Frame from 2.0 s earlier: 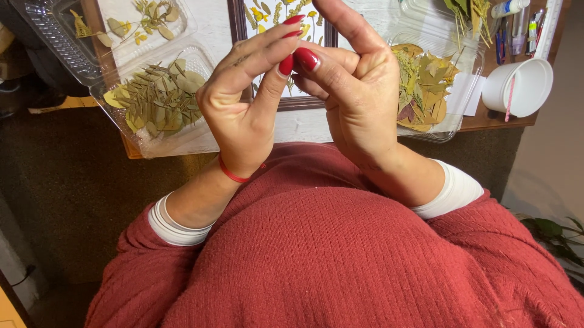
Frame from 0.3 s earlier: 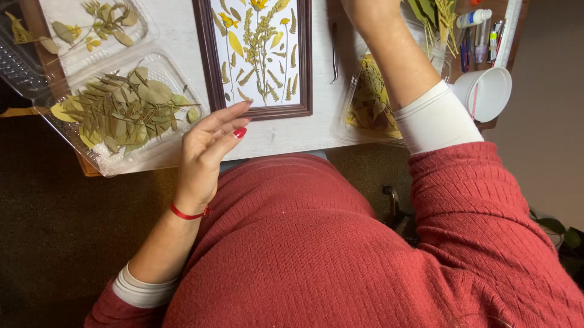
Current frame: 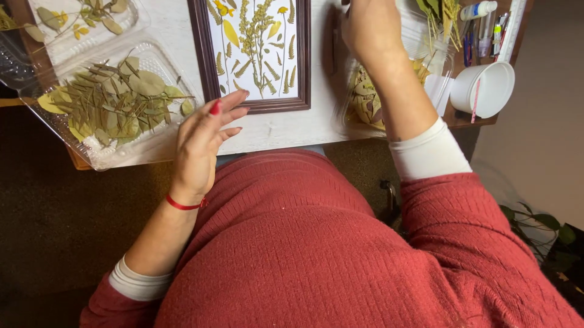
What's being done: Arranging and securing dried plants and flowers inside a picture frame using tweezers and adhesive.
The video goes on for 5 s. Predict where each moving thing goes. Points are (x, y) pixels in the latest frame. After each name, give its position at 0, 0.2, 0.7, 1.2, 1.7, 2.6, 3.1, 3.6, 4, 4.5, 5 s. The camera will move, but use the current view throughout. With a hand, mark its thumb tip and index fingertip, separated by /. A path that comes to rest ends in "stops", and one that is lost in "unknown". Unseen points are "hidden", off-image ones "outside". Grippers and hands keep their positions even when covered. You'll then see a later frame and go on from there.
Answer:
metal tweezers: (335, 47) (337, 54) (341, 67) (344, 42) (331, 44) (279, 31) (273, 33) (326, 13) (323, 19) (323, 42) (321, 71)
small dried leaf piece: (279, 60) (279, 60) (279, 60) (279, 60) (279, 60) (279, 60) (268, 68) (318, 38) stops
left hand: (216, 110)/(237, 94) (197, 99)/(237, 90) (186, 101)/(235, 91) (201, 110)/(227, 81) (287, 149)/(271, 97) (291, 142)/(286, 83) (292, 143)/(287, 84) (239, 134)/(244, 78) (206, 104)/(258, 83) (197, 101)/(268, 86) (188, 104)/(273, 88)

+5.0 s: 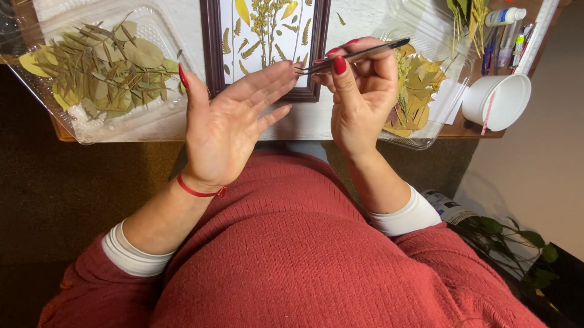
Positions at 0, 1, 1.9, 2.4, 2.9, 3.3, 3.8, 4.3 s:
metal tweezers: (354, 56) (350, 58) (308, 25) (303, 18) (302, 17) (301, 16) (304, 13) (309, 13)
left hand: (182, 74)/(280, 69) (189, 75)/(282, 69) (286, 124)/(272, 68) (298, 127)/(297, 69) (298, 124)/(299, 64) stops
right hand: (340, 60)/(352, 49) (331, 60)/(346, 54) (316, 13)/(320, 17) (303, 11)/(304, 16) (301, 14)/(308, 16) (301, 14)/(307, 15) (301, 14)/(308, 11) (303, 21)/(308, 11)

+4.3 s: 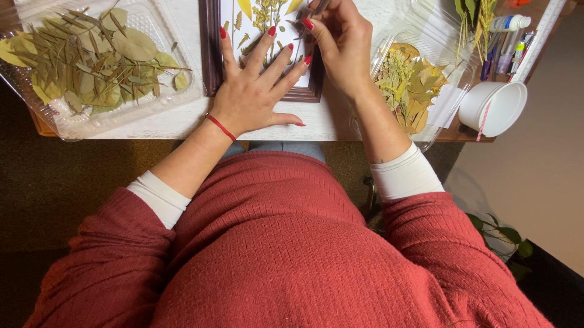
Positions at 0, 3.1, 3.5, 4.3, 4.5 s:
metal tweezers: (316, 13) hidden (361, 3) (343, 30) (338, 35)
small dried leaf piece: (351, 17) (351, 17) (353, 21) (304, 47) (299, 47)
left hand: (301, 124)/(300, 64) (349, 78)/(364, 38) (348, 83)/(362, 41) (298, 122)/(290, 80) (298, 117)/(288, 75)

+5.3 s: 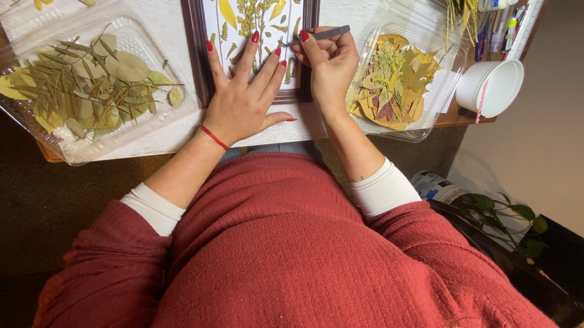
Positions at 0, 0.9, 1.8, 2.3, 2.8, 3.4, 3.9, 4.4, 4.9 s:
metal tweezers: (317, 36) (316, 36) (326, 36) (337, 32) (339, 33) (344, 34) (345, 33) (345, 32) (365, 12)
small dried leaf piece: (279, 44) (280, 43) (283, 29) stops
left hand: (291, 120)/(277, 68) (292, 119)/(276, 64) (292, 117)/(277, 63) (293, 120)/(280, 63) (296, 121)/(285, 57) stops
right hand: (308, 35)/(316, 30) (307, 36)/(316, 31) (315, 35)/(326, 28) (333, 36)/(334, 26) (335, 36)/(334, 28) (340, 38)/(340, 27) (341, 36)/(342, 26) (340, 35)/(340, 24) (361, 15)/(361, 4)

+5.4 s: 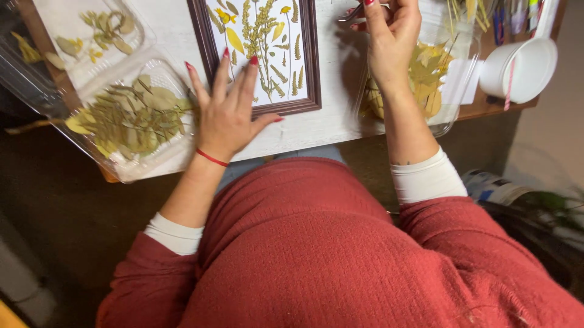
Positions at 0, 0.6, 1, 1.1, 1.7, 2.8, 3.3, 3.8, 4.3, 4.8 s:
metal tweezers: (358, 11) (351, 25) (350, 20) (333, 14) (317, 22) (313, 21) (334, 2) (319, 14) stops
small white tape roll: hidden hidden hidden hidden hidden hidden hidden hidden outside (264, 1)
left hand: (282, 120)/(251, 61) (305, 119)/(283, 56) (296, 115)/(274, 53) (295, 116)/(275, 55) (302, 117)/(281, 50) (287, 113)/(258, 52) outside unknown
right hand: outside (365, 9)/(359, 22) (355, 8)/(352, 16) (335, 8)/(335, 16) (321, 12)/(319, 21) (316, 9)/(310, 18) (329, 16)/outside (315, 30)/(333, 3) outside (279, 6)/outside

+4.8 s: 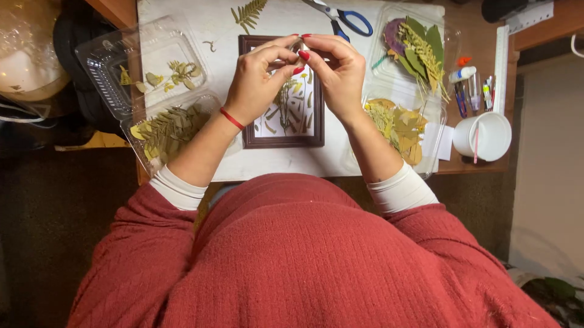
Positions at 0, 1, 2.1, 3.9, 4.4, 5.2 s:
small white tape roll: (297, 49) (290, 81) (288, 98) (274, 159) (269, 151) (274, 156)
blue and black handled scissors: (337, 15) hidden hidden hidden hidden (348, 140)
left hand: (296, 68)/(297, 59) (286, 97)/(288, 89) (288, 112)/(280, 89) (275, 170)/(275, 150) (270, 164)/(270, 142) (273, 168)/(276, 148)
right hand: (306, 54)/(307, 41) (293, 87)/(303, 73) (297, 108)/(305, 93) unknown

